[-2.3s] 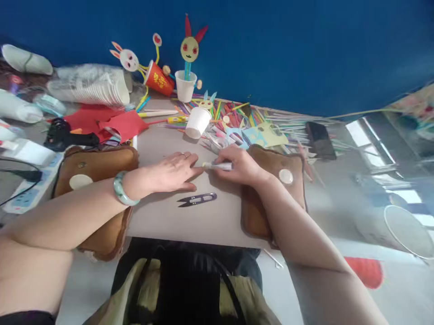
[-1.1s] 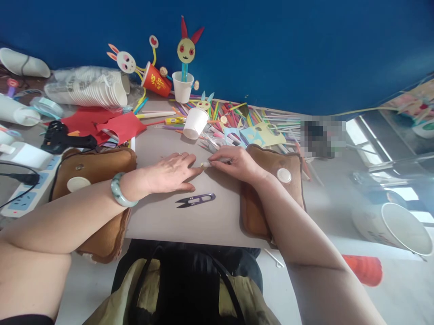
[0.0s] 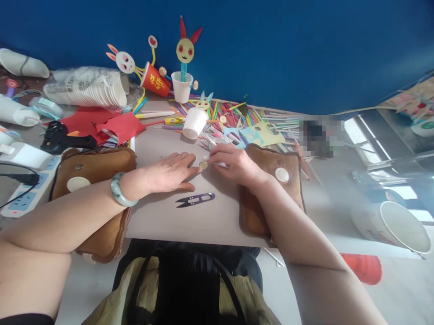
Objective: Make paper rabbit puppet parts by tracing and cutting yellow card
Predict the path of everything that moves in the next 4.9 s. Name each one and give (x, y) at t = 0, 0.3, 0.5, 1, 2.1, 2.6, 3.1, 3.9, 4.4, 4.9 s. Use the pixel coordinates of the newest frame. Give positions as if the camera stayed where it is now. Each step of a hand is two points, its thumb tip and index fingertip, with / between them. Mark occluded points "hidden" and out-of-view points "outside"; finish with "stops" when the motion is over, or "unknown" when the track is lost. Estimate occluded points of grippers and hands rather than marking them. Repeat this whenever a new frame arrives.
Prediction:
white glue stick: (217, 162) (215, 167) (213, 164) (217, 166) (223, 155) (222, 148) (215, 163) (216, 170) stops
small yellow card circle: (203, 165) (202, 166) (203, 166) (202, 165) (202, 165) (196, 168) (193, 169) stops
left hand: (194, 186)/(199, 171) (194, 186)/(197, 172) (194, 186)/(196, 172) (194, 186)/(197, 172) (194, 185)/(200, 171) (192, 176)/(191, 176) (188, 172)/(189, 176) (190, 163)/(190, 164) (188, 162)/(189, 164) (190, 162)/(187, 168)
right hand: (212, 161)/(208, 166) (208, 166)/(206, 171) (211, 162)/(208, 169) (212, 165)/(211, 172) (215, 157)/(217, 154) (219, 154)/(217, 134) (210, 167)/(211, 156) (211, 177)/(202, 148) (224, 152)/(215, 138) (223, 154)/(222, 151)

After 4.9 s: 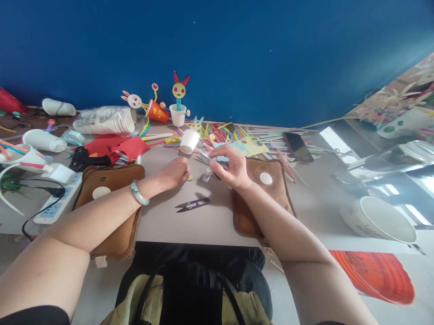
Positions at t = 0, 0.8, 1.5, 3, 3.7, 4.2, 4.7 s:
small yellow card circle: (190, 178) (193, 168) (199, 163) (196, 161) hidden hidden (199, 163)
left hand: (188, 173)/(186, 178) (197, 169)/(196, 172) (199, 171)/(199, 165) (193, 160)/(190, 163) (193, 167)/(192, 169) (194, 168)/(193, 170) (189, 155)/(190, 158)
right hand: (209, 161)/(210, 160) (198, 166)/(198, 164) (200, 160)/(206, 166) (199, 163)/(204, 168) (198, 167)/(198, 168) (197, 169)/(198, 172) (206, 164)/(207, 168)

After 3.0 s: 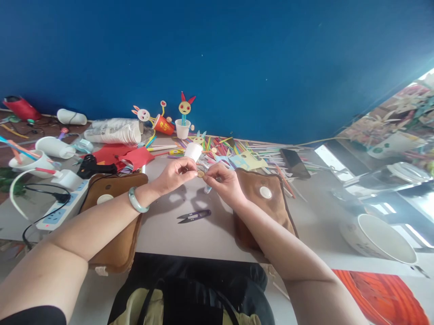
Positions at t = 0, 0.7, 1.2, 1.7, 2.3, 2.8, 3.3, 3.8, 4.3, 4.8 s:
small yellow card circle: (200, 173) hidden hidden (202, 175) (202, 176) (225, 158) (230, 155) (226, 155) (206, 152) (184, 140)
white cup rabbit puppet with blue ears: (194, 152) (194, 152) (194, 152) (194, 152) (194, 152) (194, 152) (194, 154) (194, 157) (186, 160) (186, 160)
left hand: (197, 172)/(193, 175) (196, 179)/(196, 180) (197, 179)/(196, 182) (194, 167)/(194, 170) (193, 165)/(191, 167) (179, 145)/(174, 144) unknown
right hand: (203, 175)/(207, 180) (201, 179)/(201, 180) (200, 181)/(201, 183) (209, 176)/(210, 180) (209, 175)/(211, 179) (229, 160)/(228, 163) (234, 157)/(232, 159) (230, 157)/(229, 160) (211, 153)/(213, 156) (186, 139)/(191, 143)

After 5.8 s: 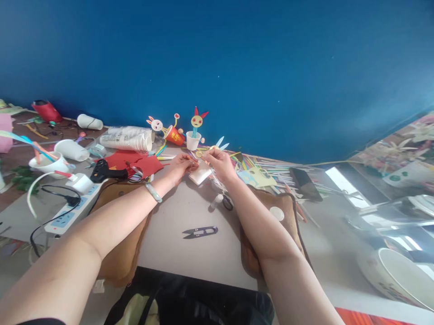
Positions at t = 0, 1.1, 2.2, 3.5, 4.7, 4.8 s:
right hand: (202, 153)/(205, 157) (202, 160)/(206, 163) (196, 158)/(199, 161) (196, 158)/(198, 161) (201, 168)/(206, 170) (202, 166)/(206, 169)

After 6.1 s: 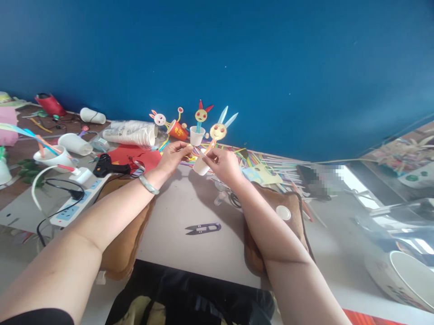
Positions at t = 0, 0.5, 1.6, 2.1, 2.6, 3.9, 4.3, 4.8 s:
white glue stick: (221, 198) (221, 198) (221, 198) (221, 198) (221, 198) (221, 198) (221, 198) (230, 184)
small yellow card circle: hidden (193, 144) (186, 150) (179, 157) stops
left hand: (195, 146)/(191, 149) (199, 152)/(195, 144) (186, 142)/(177, 129) (205, 176)/(209, 174) (205, 183)/(206, 183) (215, 175)/(210, 177) (212, 175)/(209, 176) (211, 170)/(208, 176)
right hand: (205, 157)/(207, 161) (208, 154)/(210, 157) (204, 160)/(202, 161) (202, 167)/(195, 164) (223, 171)/(220, 170) (223, 180)/(215, 178) (227, 202)/(221, 181) (226, 191)/(225, 189)

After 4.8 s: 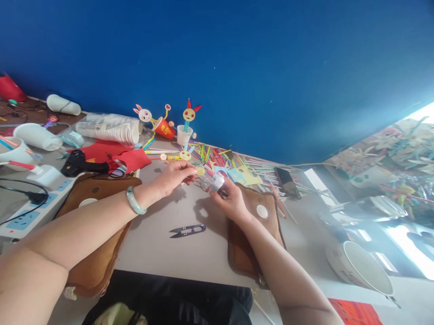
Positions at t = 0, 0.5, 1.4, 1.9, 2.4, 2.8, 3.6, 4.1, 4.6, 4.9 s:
white glue stick: (216, 185) (208, 180) (215, 184) (217, 183) (215, 184) (214, 183) (214, 183) (214, 184) (208, 184) (209, 184)
right hand: (212, 191)/(211, 190) (212, 191)/(209, 181) (216, 191)/(216, 179) (215, 189)/(217, 178) (214, 190)/(215, 179) (213, 189)/(214, 178) stops

